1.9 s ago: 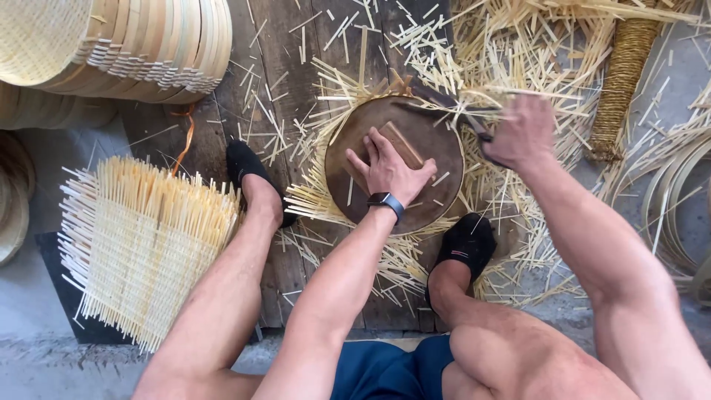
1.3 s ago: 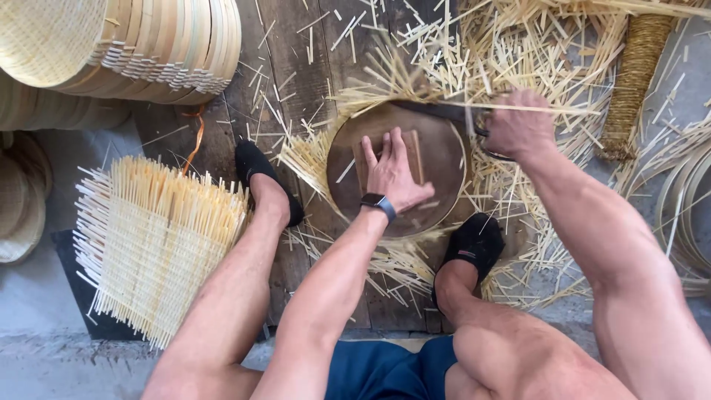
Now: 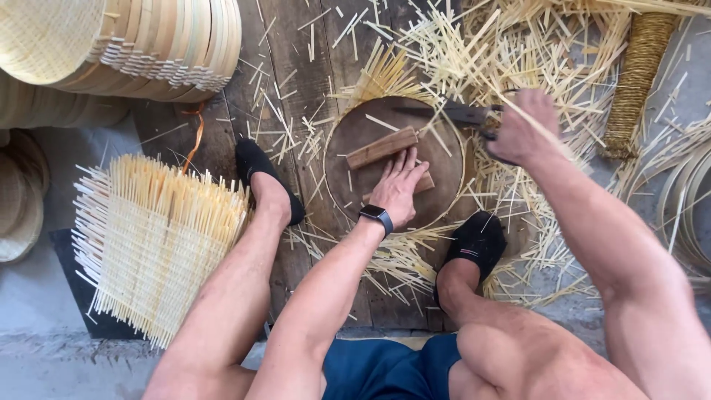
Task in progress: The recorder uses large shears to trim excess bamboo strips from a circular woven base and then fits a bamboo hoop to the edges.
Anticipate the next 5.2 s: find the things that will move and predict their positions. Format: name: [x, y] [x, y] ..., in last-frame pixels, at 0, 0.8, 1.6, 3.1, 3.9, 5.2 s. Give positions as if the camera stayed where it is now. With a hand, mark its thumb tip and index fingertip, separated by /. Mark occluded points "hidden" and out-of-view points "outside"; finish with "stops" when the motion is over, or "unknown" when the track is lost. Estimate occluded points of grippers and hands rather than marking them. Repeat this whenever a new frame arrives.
large black shears: [472, 116] [499, 120] [471, 115] [542, 117] stops
round wooden mold with two handles: [394, 164] [397, 164] [398, 164] [403, 172] [405, 168] [402, 116]
round woven bamboo tray: [394, 164] [397, 164] [398, 164] [402, 172] [405, 168] [384, 97]
left hand: [407, 197]/[425, 164] [394, 220]/[417, 189] [439, 185]/[387, 137] [424, 108]/[413, 105] [343, 152]/[339, 150] [337, 165]/[328, 128]
right hand: [489, 135]/[514, 110] [527, 139]/[541, 143] [494, 136]/[525, 114] [464, 164]/[471, 161] [467, 185]/[474, 188] [458, 152]/[454, 145]

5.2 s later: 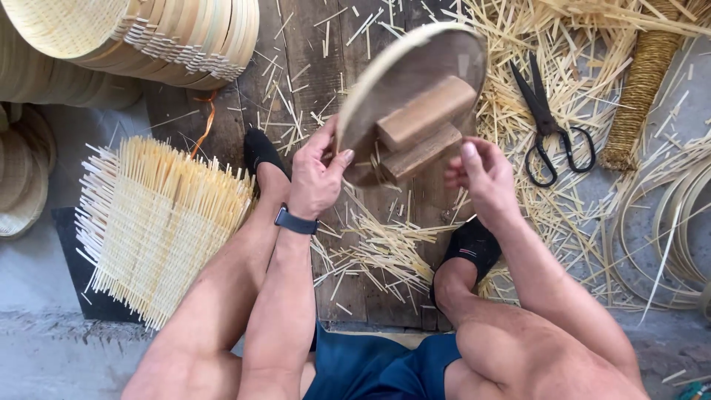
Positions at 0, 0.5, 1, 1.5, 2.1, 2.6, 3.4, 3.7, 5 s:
round wooden mold with two handles: [416, 109] [457, 128] [468, 189] [474, 148] [422, 159] [422, 159] [422, 159] [422, 159] hidden
round woven bamboo tray: [400, 89] [461, 100] [358, 88] [379, 129] [409, 138] [146, 59] outside outside hidden
square woven bamboo mat: [167, 231] [167, 231] [167, 231] [167, 231] [167, 231] [167, 231] [167, 231] [167, 231] [388, 130]
left hand: [350, 151]/[344, 114] [432, 135]/[419, 94] [283, 65]/[293, 62] [304, 75]/[314, 84] [456, 222]/[460, 189] [210, 84]/[221, 72] [97, 42]/[97, 26] [109, 48]/[88, 10] [397, 223]/[409, 194]
right hand: [468, 147]/[463, 142] [434, 136]/[424, 122] [487, 215]/[469, 191] [480, 191]/[469, 193] [458, 221]/[451, 236] [460, 219]/[454, 232] [464, 220]/[458, 232] [465, 219]/[458, 231] [568, 119]/[498, 127]

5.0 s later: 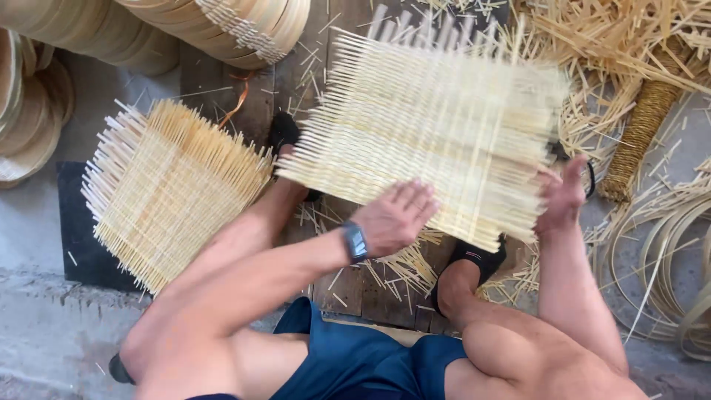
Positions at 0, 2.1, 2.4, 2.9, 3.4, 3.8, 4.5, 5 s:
square woven bamboo mat: [428, 133] [410, 143] [410, 143] [413, 144] [423, 145] [457, 156] stops
thin bamboo hoop: hidden hidden hidden hidden outside [644, 45] [569, 203] [516, 122]
left hand: [419, 220]/[435, 195] [349, 149]/[325, 130] [350, 147]/[327, 129] [351, 149]/[327, 130] [361, 148]/[324, 114] [488, 146]/[486, 94] [451, 57]/[455, 149] [393, 70]/[431, 91]

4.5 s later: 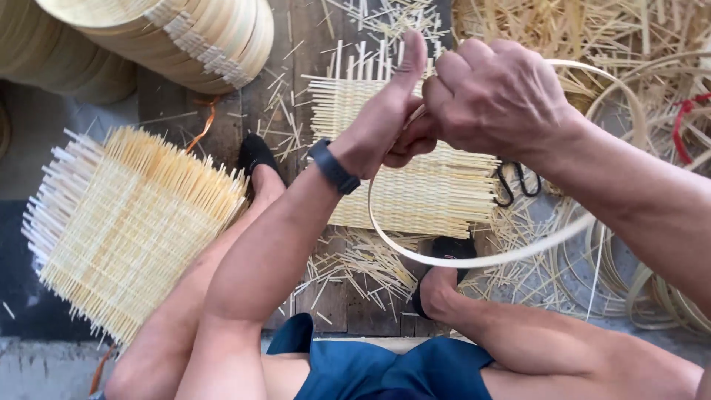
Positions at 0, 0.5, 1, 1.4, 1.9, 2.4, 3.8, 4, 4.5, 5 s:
square woven bamboo mat: [405, 167] [405, 167] [405, 167] [405, 167] [405, 167] [405, 167] [407, 123] [407, 132] [408, 121] [400, 144]
thin bamboo hoop: [505, 161] [453, 102] [417, 95] [401, 112] [389, 134] [393, 141] [402, 153] [400, 159] [401, 145] [397, 159]
left hand: [395, 42]/[407, 127] [342, 62]/[377, 81] [302, 69]/[311, 100] [310, 122]/[314, 114] [324, 141]/[320, 132] [328, 149]/[323, 139] [395, 89]/[391, 85] [392, 89]/[389, 88] [393, 83]/[391, 79] [396, 81]/[383, 93]
right hand: [420, 105]/[475, 98] [520, 4]/[515, 15] [540, 47]/[520, 76] [471, 116]/[473, 100] [455, 137]/[461, 127] [459, 138]/[463, 134] [370, 214]/[373, 170] [374, 213]/[374, 172] [363, 206]/[374, 166] [409, 87]/[409, 94]

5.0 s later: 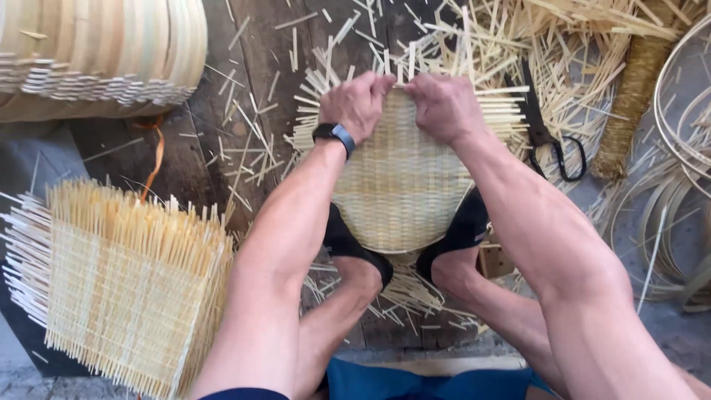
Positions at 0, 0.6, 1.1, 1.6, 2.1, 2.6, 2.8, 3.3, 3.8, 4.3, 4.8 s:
large black shears: [540, 133] [540, 133] [540, 133] [540, 133] [540, 133] [540, 133] [540, 133] [531, 161] [585, 173] [527, 186] [495, 173]
round wooden mold with two handles: hidden hidden hidden hidden hidden [390, 159] [388, 167] [389, 165] [391, 177] stops
square woven bamboo mat: [402, 167] [399, 156] [395, 158] [398, 130] [389, 163] [390, 158] [388, 167] [389, 169] [391, 180] stops
thin bamboo hoop: [402, 169] [398, 157] [394, 157] [398, 130] [389, 163] [390, 158] [388, 167] [389, 165] [391, 177] stops
left hand: [393, 68]/[377, 80] [381, 65]/[368, 90] [340, 80]/[339, 103] [296, 129]/[295, 132] [305, 142]/[321, 136] [280, 149]/[314, 149] [307, 147]/[295, 141] [429, 176]/[375, 133] [422, 204]/[368, 145] [422, 200]/[365, 141] [429, 193]/[361, 146]
right hand: [412, 76]/[413, 83] [452, 77]/[449, 111] [465, 90]/[458, 109] outside [460, 169]/[472, 170] [502, 147]/[480, 150] [513, 156]/[513, 151] [518, 197]/[528, 185] [523, 198]/[529, 202] [500, 205]/[516, 209] [498, 196]/[526, 183]

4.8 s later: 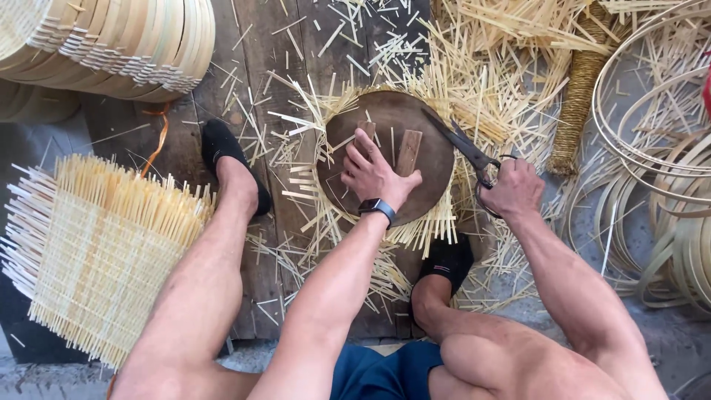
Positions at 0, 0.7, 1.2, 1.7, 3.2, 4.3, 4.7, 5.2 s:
large black shears: [475, 158] [474, 133] [479, 139] [484, 136] [456, 133] [442, 133] stops
round wooden mold with two handles: [384, 159] [391, 164] [386, 174] [381, 172] [384, 178] [378, 176] stops
square woven bamboo mat: [384, 161] [390, 165] [386, 174] [381, 172] [384, 178] [378, 176] stops
thin bamboo hoop: [384, 159] [391, 164] [386, 174] [381, 172] [384, 178] [378, 176] stops
left hand: [416, 175]/[355, 128] [413, 189]/[364, 129] [395, 212]/[387, 133] [388, 223]/[402, 146] [420, 215]/[387, 141] [404, 218]/[384, 147] [389, 214]/[397, 160] [379, 210]/[401, 176]
right hand: [482, 185]/[507, 172] [492, 154]/[513, 149] [499, 149]/[515, 152] [493, 147]/[513, 149] [476, 137]/[482, 120] [462, 144]/[482, 135] [459, 151]/[483, 129] [465, 148]/[484, 130]

